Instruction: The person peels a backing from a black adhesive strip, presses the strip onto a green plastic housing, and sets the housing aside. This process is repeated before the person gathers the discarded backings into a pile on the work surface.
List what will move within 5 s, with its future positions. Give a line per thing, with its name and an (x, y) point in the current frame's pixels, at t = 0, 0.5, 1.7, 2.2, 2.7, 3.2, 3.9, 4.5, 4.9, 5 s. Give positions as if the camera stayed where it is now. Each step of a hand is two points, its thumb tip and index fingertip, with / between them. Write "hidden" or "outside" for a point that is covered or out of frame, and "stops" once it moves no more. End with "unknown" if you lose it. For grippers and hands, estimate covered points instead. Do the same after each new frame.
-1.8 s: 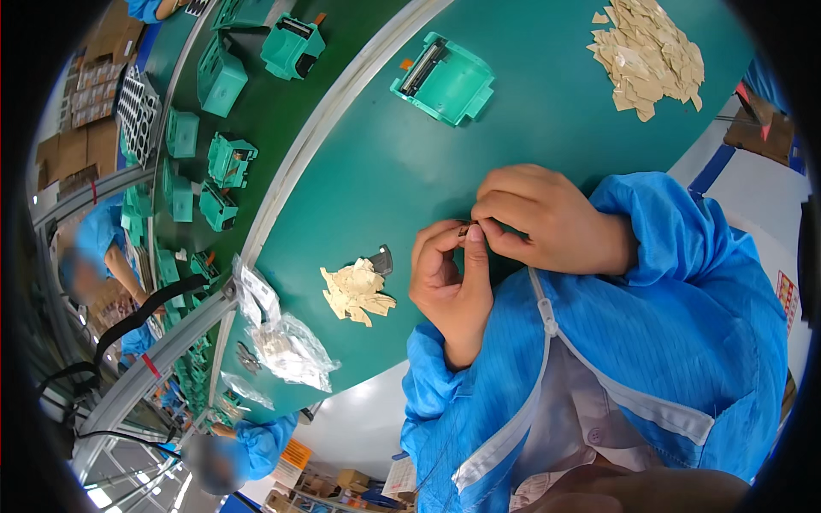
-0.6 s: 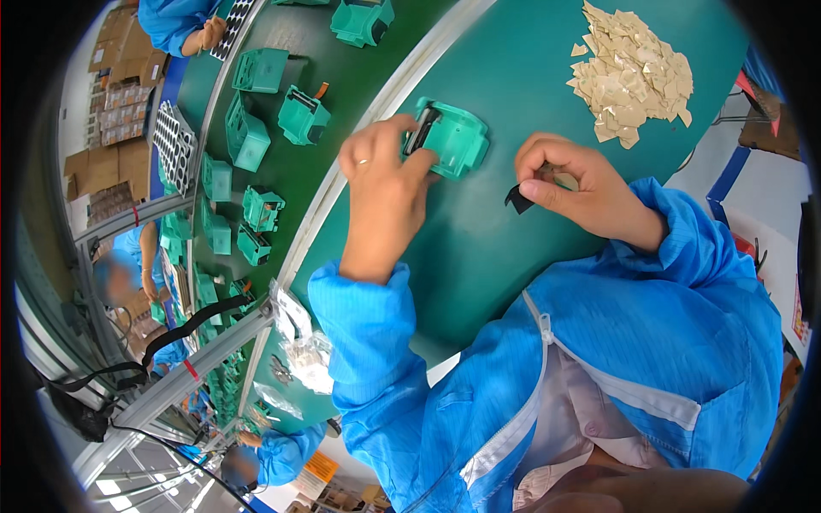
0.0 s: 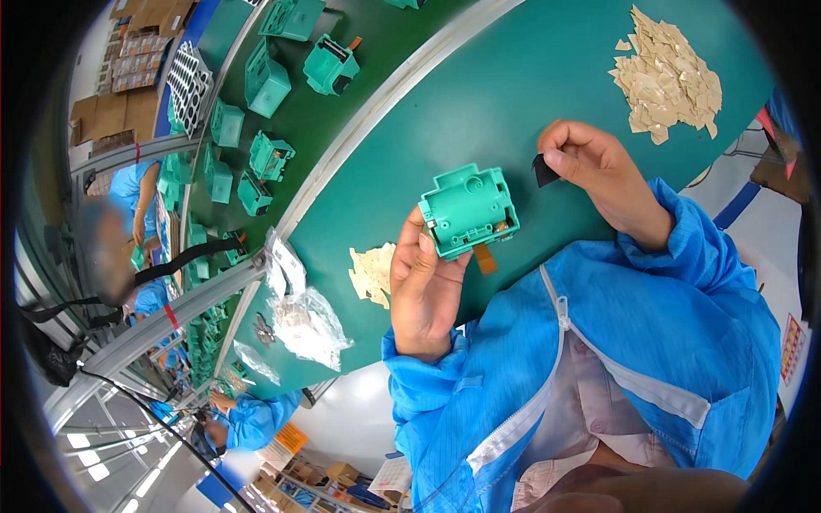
green plastic housing: (468, 210) (489, 250) (486, 254) (485, 254) (483, 255) (485, 263) stops
black adhesive strip: (544, 169) (529, 216) (526, 228) (520, 228) (513, 236) (502, 262) stops
left hand: (424, 237)/(430, 193) (473, 263)/(458, 217) (506, 249)/(477, 219) (500, 244)/(475, 220) (490, 252)/(467, 224) (478, 275)/(463, 245) (485, 276)/(466, 247) stops
right hand: (551, 157)/(543, 160) (532, 219)/(524, 208) (513, 229)/(528, 224) (512, 229)/(525, 224) (514, 235)/(521, 227) (506, 257)/(516, 249) (502, 263)/(513, 254) (501, 264)/(511, 255) (508, 258)/(516, 251) (509, 258)/(516, 250)

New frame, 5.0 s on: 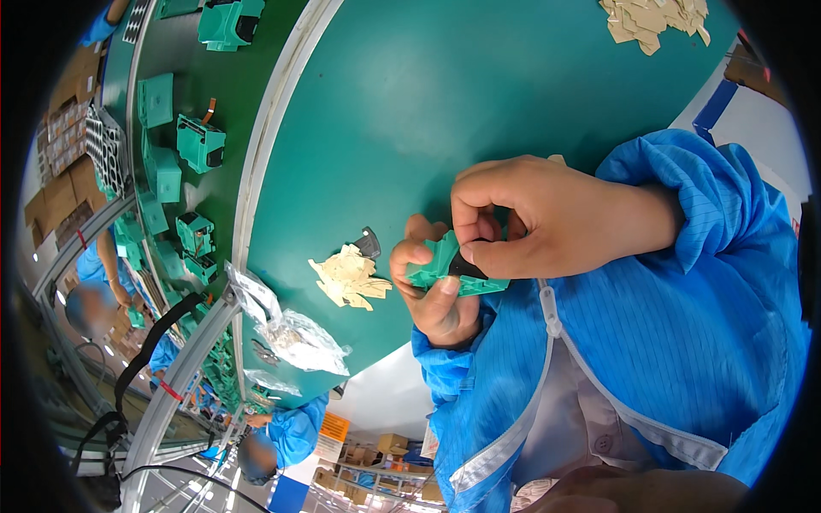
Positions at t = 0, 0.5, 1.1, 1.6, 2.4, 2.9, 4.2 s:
green plastic housing: (449, 264) (450, 269) (438, 264) (212, 121) (192, 169) stops
black adhesive strip: (368, 242) (368, 242) (368, 242) (368, 242) (368, 242) (413, 244) (326, 307)
left hand: (453, 280)/(423, 251) (450, 287)/(421, 260) (445, 281)/(404, 257) (186, 117)/(191, 112) (381, 261)/(359, 250) (425, 246)/(405, 237) (331, 306)/(329, 300)
right hand: (474, 259)/(483, 244) (475, 261)/(483, 247) (465, 222)/(451, 193) (483, 192)/(469, 174) (487, 214)/(479, 213) (485, 216)/(480, 213) (477, 214)/(469, 214)

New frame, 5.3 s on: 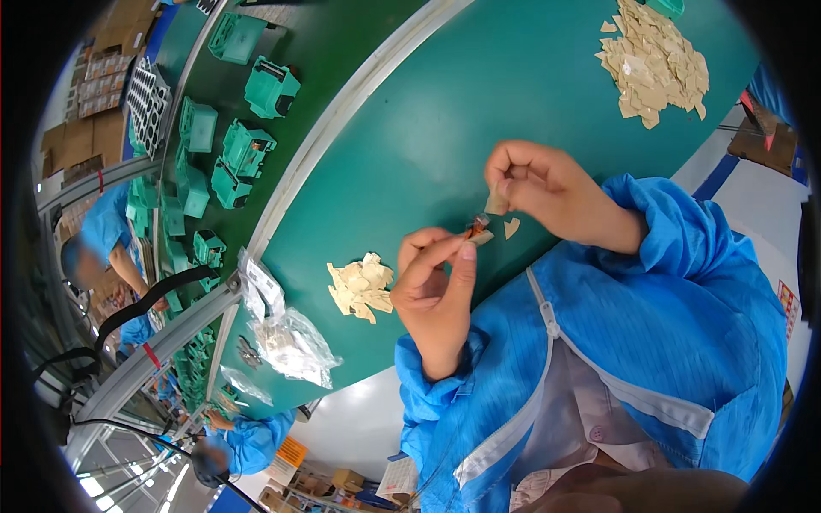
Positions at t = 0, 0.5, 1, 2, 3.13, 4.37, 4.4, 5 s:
green plastic housing: (665, 6) (665, 6) (665, 6) hidden outside (477, 263) stops
black adhesive strip: (478, 231) (466, 223) (457, 215) (467, 253) outside (483, 118) (498, 140) (522, 248)
small beige backing scrap: hidden hidden (453, 203) hidden (497, 123) stops
beige backing piece: (496, 201) (515, 195) hidden hidden (569, 185) stops
beige backing piece: hidden (479, 216) hidden hidden (569, 205) stops
left hand: (472, 249)/(465, 235) (466, 234)/(464, 220) (451, 226)/(452, 215) (447, 264)/(445, 253) (431, 242)/(418, 217) (493, 272)/(459, 217) (489, 272)/(457, 222) (508, 266)/(473, 230)
right hand: (503, 191)/(501, 201) (489, 216)/(478, 205) (487, 224)/(482, 208) (504, 189)/(515, 182) unknown

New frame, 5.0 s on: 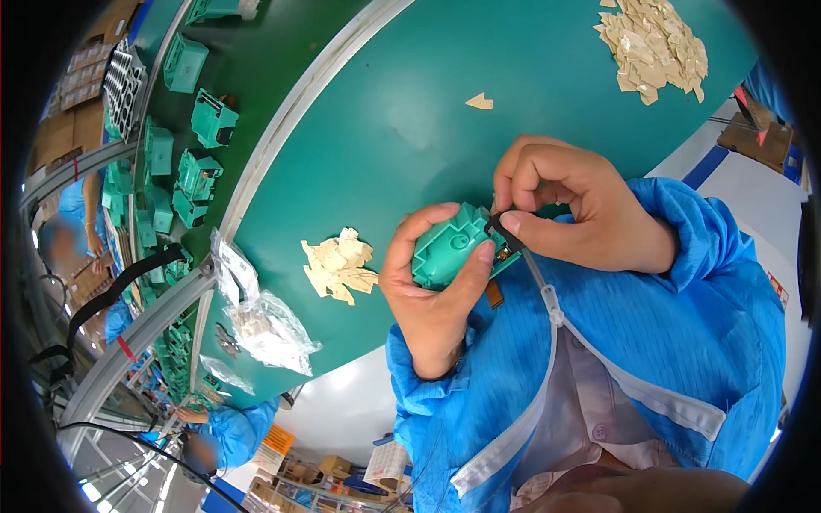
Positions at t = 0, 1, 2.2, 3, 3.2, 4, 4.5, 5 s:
green plastic housing: (459, 246) (461, 235) (495, 217) (495, 204) (494, 210) (491, 196) (259, 103) (244, 66)
black adhesive strip: (504, 228) (503, 222) (487, 246) (490, 232) (488, 239) (473, 225) hidden hidden
left hand: (488, 248)/(451, 209) (486, 234)/(457, 206) (467, 270)/(438, 237) (459, 270)/(432, 229) (468, 263)/(437, 231) (455, 253)/(422, 224) (224, 100)/(229, 92) (195, 71)/(217, 61)
right hand: (513, 224)/(530, 218) (509, 220)/(530, 209) (492, 250)/(511, 241) (491, 240)/(508, 226) (494, 239)/(509, 230) (486, 222)/(483, 188) (500, 135)/(491, 107) (359, 116)/(305, 3)

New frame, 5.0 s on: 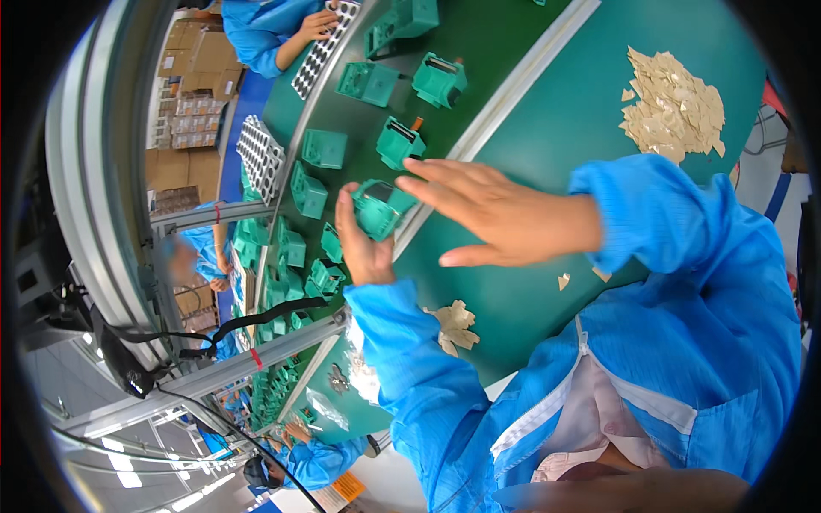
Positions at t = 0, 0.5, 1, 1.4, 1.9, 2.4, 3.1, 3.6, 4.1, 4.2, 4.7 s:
green plastic housing: (378, 208) (353, 226) (345, 244) stops
black adhesive strip: hidden hidden hidden hidden (431, 328) (502, 282) (491, 297) (514, 289) (514, 286) (516, 283) (507, 286)
beige backing piece: (602, 273) (601, 262) (600, 251) (587, 224) stops
left hand: (338, 193)/(352, 185) (337, 201)/(334, 201) (448, 342)/(428, 322) (459, 319)/(439, 309) (437, 329)/(431, 329) (499, 293)/(497, 283) (495, 307)/(485, 297) (519, 298)/(512, 287) (518, 294)/(510, 284) (520, 292)/(513, 283) (508, 289)/(502, 283)
right hand: (451, 259)/(414, 187) (534, 297)/(521, 272) (604, 270)/(587, 267) (589, 214)/(576, 211) (554, 283)/(540, 282) (508, 295)/(493, 282) (507, 299)/(498, 293) (525, 292)/(521, 285) (527, 285)/(526, 275) (527, 290)/(526, 279) (533, 260)/(534, 263)

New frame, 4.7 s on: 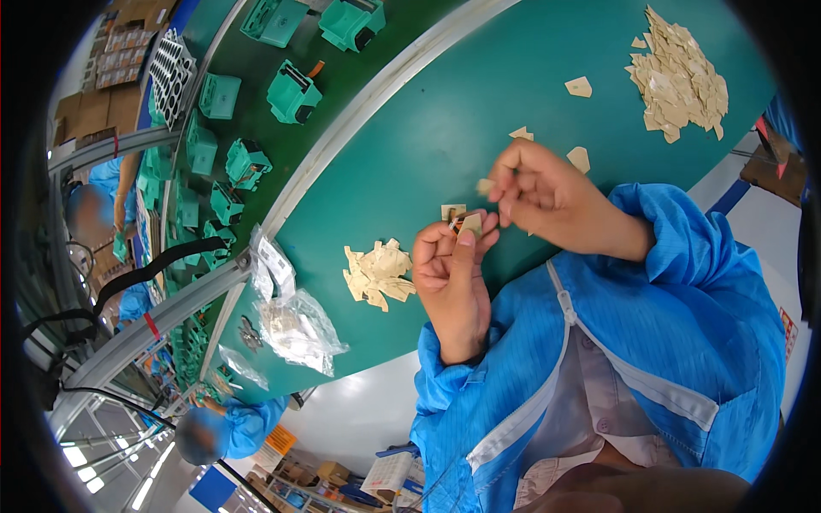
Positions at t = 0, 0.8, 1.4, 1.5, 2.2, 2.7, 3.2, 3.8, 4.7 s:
black adhesive strip: (464, 226) (458, 213) (468, 192) (469, 194) (500, 281) (548, 172) (494, 222) (689, 69) (678, 71)
beige-backed adhesive strip: (452, 212) (452, 212) (452, 212) (452, 212) (452, 212) (445, 218) (430, 230) (410, 247) hidden
small beige backing scrap: (532, 227) (532, 227) (532, 227) (532, 227) (532, 227) (532, 227) (543, 187) (554, 141) hidden
small beige backing scrap: (521, 133) (521, 133) (521, 133) (521, 133) (521, 133) (521, 133) (521, 133) (534, 122) hidden
beige backing piece: (579, 86) (579, 86) (579, 86) (579, 86) (579, 86) (579, 86) (579, 86) (579, 86) (615, 77)
small beige backing scrap: (485, 187) (418, 188) (418, 188) (418, 188) (418, 188) (418, 188) (423, 181) (518, 109) hidden
beige backing piece: hidden (463, 200) (496, 200) (504, 201) (543, 202) (543, 202) (553, 180) (565, 155) hidden
left hand: (466, 229)/(457, 221) (463, 226)/(462, 212) (476, 210)/(478, 201) (481, 212)/(480, 203) (482, 280)/(435, 248) (484, 255)/(463, 213) (481, 224)/(430, 192) (588, 194)/(524, 130) (637, 123)/(638, 87)
right hand: (505, 194)/(506, 199) (488, 216)/(487, 202) (492, 197)/(487, 186) (493, 199)/(488, 189) (507, 235)/(493, 226) (570, 176)/(566, 157) (542, 223)/(519, 210) (678, 120)/(698, 75) (676, 133)/(694, 77)

